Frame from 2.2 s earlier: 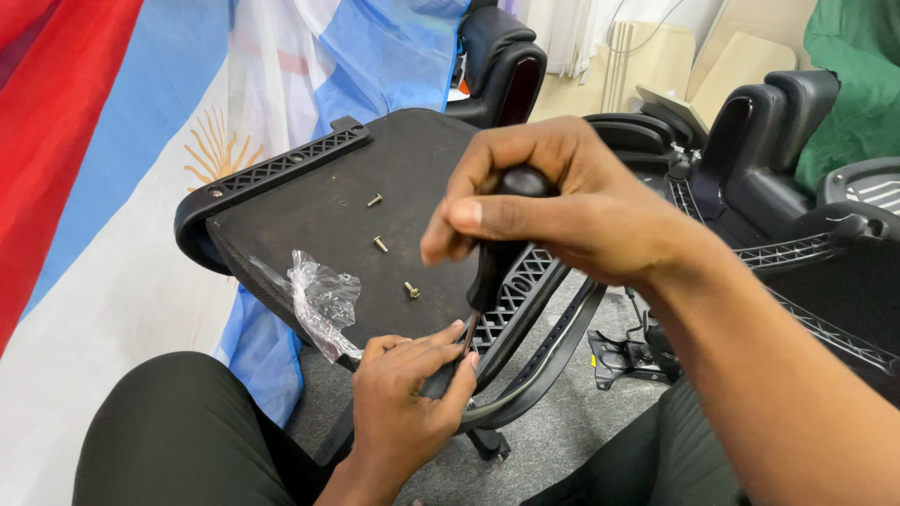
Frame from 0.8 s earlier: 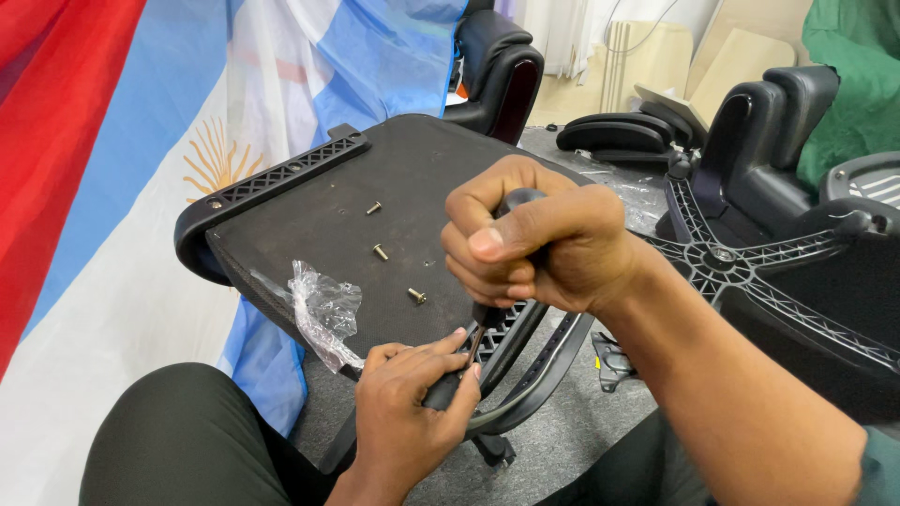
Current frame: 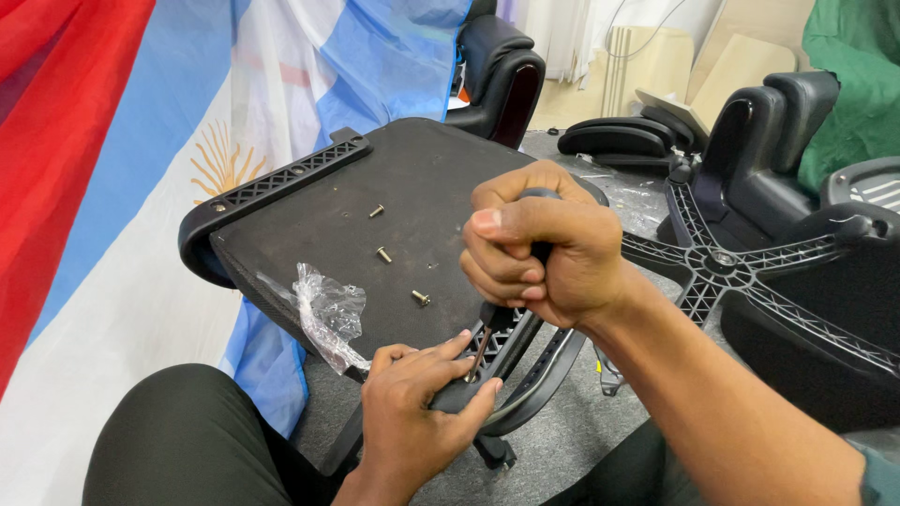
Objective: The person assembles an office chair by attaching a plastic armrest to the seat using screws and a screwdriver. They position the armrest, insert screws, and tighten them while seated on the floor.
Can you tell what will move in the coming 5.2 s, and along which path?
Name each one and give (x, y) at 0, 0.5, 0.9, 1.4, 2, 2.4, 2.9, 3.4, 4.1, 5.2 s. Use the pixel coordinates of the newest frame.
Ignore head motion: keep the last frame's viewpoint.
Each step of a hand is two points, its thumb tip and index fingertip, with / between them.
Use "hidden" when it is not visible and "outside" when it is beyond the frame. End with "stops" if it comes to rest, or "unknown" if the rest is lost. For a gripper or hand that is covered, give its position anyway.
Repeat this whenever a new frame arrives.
black-handled screwdriver: (501, 305) (500, 303) (512, 304) (504, 307) (527, 308) (535, 254) (585, 295) (567, 245) (540, 213) (484, 229)
black plastic lattice armrest: (515, 335) (515, 334) (514, 333) (513, 335) (505, 322) (510, 315) (518, 304) (518, 308) (511, 310) (495, 324)
black chair seat: (404, 242) (404, 242) (404, 242) (404, 242) (404, 242) (404, 242) (404, 242) (419, 235) (438, 230) (428, 240)
left hand: (493, 388)/(471, 367) (492, 384)/(470, 367) (492, 382)/(470, 364) (493, 385)/(472, 370) (485, 386)/(466, 372) (487, 411)/(462, 344) (474, 397)/(458, 346) (518, 374)/(465, 313) (482, 367)/(448, 326) (495, 367)/(454, 324)
right hand: (493, 211)/(543, 250) (491, 211)/(533, 253) (518, 202)/(564, 248) (503, 205)/(549, 251) (575, 179)/(579, 224) (567, 160)/(558, 168) (587, 197)/(576, 225) (633, 192)/(606, 216) (567, 215)/(574, 216) (509, 265)/(517, 231)

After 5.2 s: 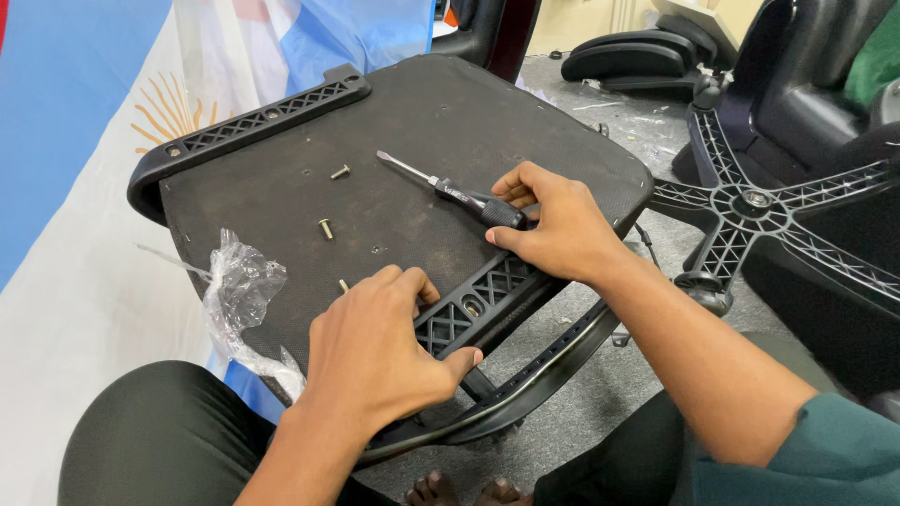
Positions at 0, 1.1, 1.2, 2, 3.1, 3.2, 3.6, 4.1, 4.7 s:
black-handled screwdriver: (461, 195) (515, 184) (520, 188) (476, 222) (498, 152) (505, 164) (485, 210) (473, 233) (482, 224)
right hand: (492, 236)/(500, 194) (524, 88)/(548, 93) (521, 81)/(550, 87) (463, 152)/(468, 149) (520, 38)/(509, 50) (522, 48)/(511, 59) (480, 127)/(482, 127) (458, 177)/(468, 154) (481, 166)/(487, 142)

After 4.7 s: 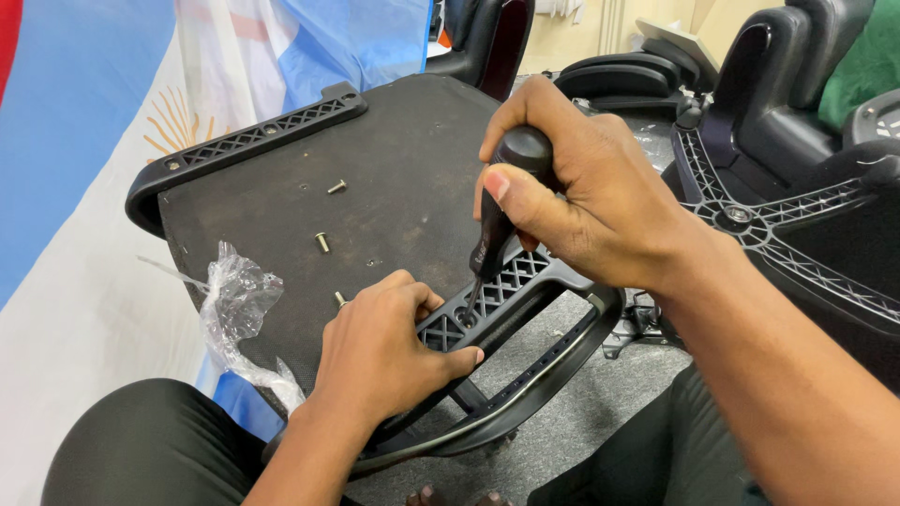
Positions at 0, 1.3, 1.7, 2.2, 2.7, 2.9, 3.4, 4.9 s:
black-handled screwdriver: (494, 232) (486, 207) (480, 223) (481, 227) (468, 230) stops
black plastic lattice armrest: (475, 318) (478, 320) (477, 324) (470, 330) (552, 295) stops
left hand: (483, 356)/(443, 318) (485, 357)/(445, 321) (482, 364)/(438, 320) (469, 370)/(429, 321) (535, 292)/(518, 268) (581, 290)/(571, 269) (745, 318)/(741, 305) outside
right hand: (492, 177)/(497, 155) (521, 206)/(518, 179) (521, 233)/(521, 207) (532, 237)/(530, 207) (612, 258)/(609, 218) (662, 283)/(657, 245) (859, 342)/(857, 305) outside

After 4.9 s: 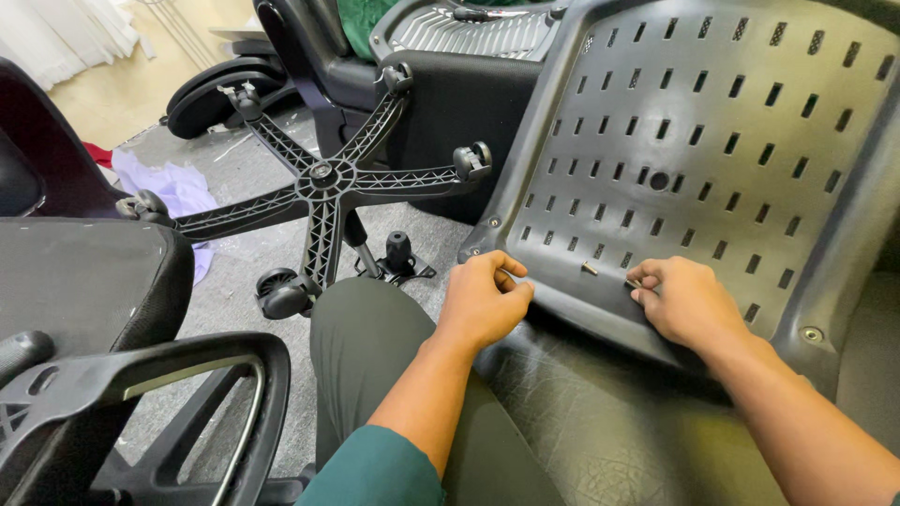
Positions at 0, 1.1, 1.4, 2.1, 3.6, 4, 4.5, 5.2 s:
small metal screw: (631, 281) (551, 276) (565, 262) (551, 260) (504, 250) (441, 236) (283, 291) (83, 439)
left hand: (526, 285)/(519, 274) (563, 282)/(572, 263) (544, 289)/(542, 274) (534, 274)/(529, 269) (506, 265)/(504, 253) (465, 248)/(457, 218) (332, 277)/(329, 269) (43, 432)/(37, 410)
right hand: (641, 296)/(634, 276) (563, 269)/(559, 270) (607, 274)/(605, 265) (572, 264)/(554, 249) (522, 245)/(523, 232) (462, 222)/(467, 214) (325, 270)/(324, 262) (152, 342)/(170, 347)

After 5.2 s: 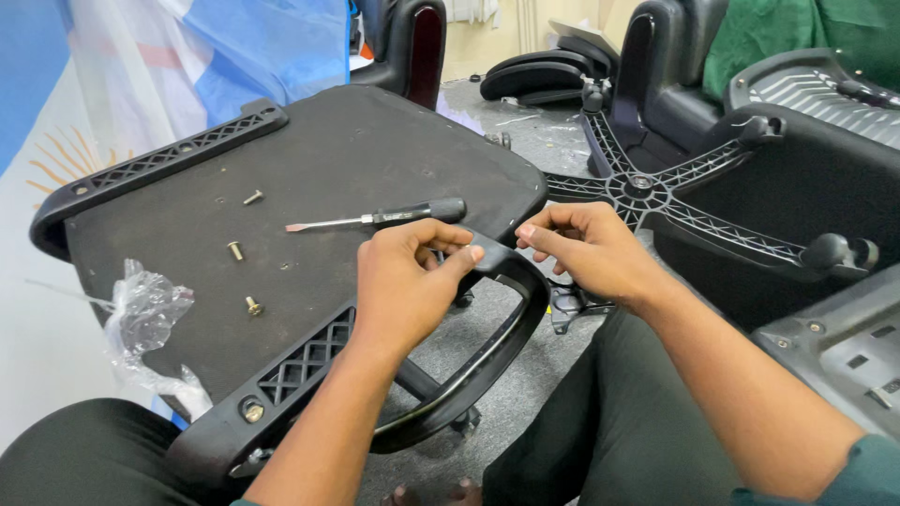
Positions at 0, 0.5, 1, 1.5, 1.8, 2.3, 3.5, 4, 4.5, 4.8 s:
black-handled screwdriver: (385, 216) (385, 216) (404, 216) (404, 198) (402, 197) (398, 194) (410, 172) (426, 174) (378, 194) (363, 203)
black plastic lattice armrest: (337, 337) (407, 306) (394, 315) (369, 332) stops
small metal screw: (515, 277) (395, 293) (379, 315) (367, 323) (365, 324) (366, 325) (364, 326) (359, 328) (356, 333) (357, 335)
left hand: (474, 257)/(465, 239) (385, 287)/(390, 271) (374, 313)/(377, 298) (363, 326)/(370, 306) (358, 323)/(369, 307) (355, 325)/(364, 318) (348, 328)/(353, 326) (337, 307)/(341, 283) (347, 327)/(356, 318) (346, 328)/(353, 321)
right hand: (528, 235)/(522, 244) (485, 226)/(481, 194) (465, 227)/(456, 200) (453, 187)/(451, 171) (449, 186)/(447, 170) (444, 181)/(443, 165) (471, 122)/(461, 122) (485, 81)/(470, 109) (392, 91)/(384, 114) (359, 103)/(356, 122)

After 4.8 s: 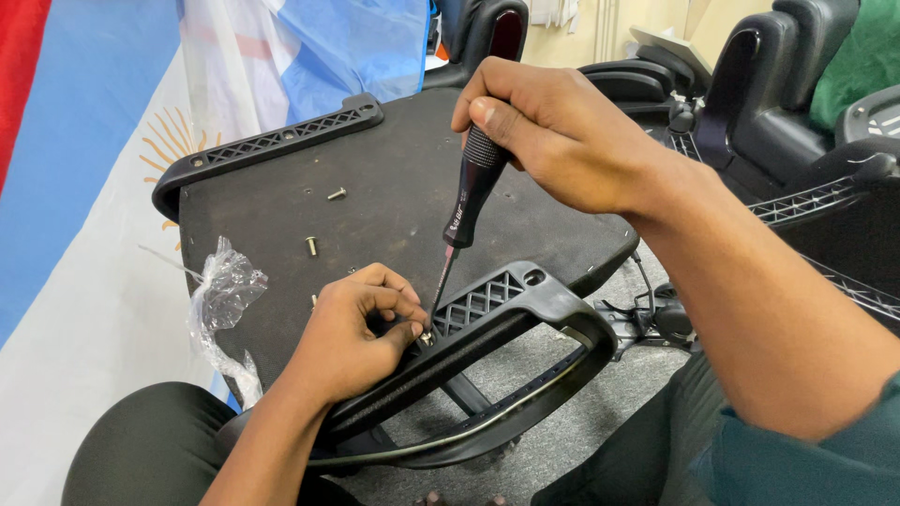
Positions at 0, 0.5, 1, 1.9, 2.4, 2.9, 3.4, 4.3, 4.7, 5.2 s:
black-handled screwdriver: (465, 211) (457, 225) (444, 234) (452, 245) (452, 251) (453, 246) (454, 249) (444, 247) (444, 250) (435, 244)
right hand: (471, 112)/(462, 130) (440, 162)/(452, 140) (446, 194)/(454, 151) (426, 187)/(459, 160) (428, 221)/(446, 164) (435, 195)/(451, 156) (434, 191)/(463, 166) (425, 185)/(456, 165) (404, 225)/(394, 165) (418, 210)/(431, 177)

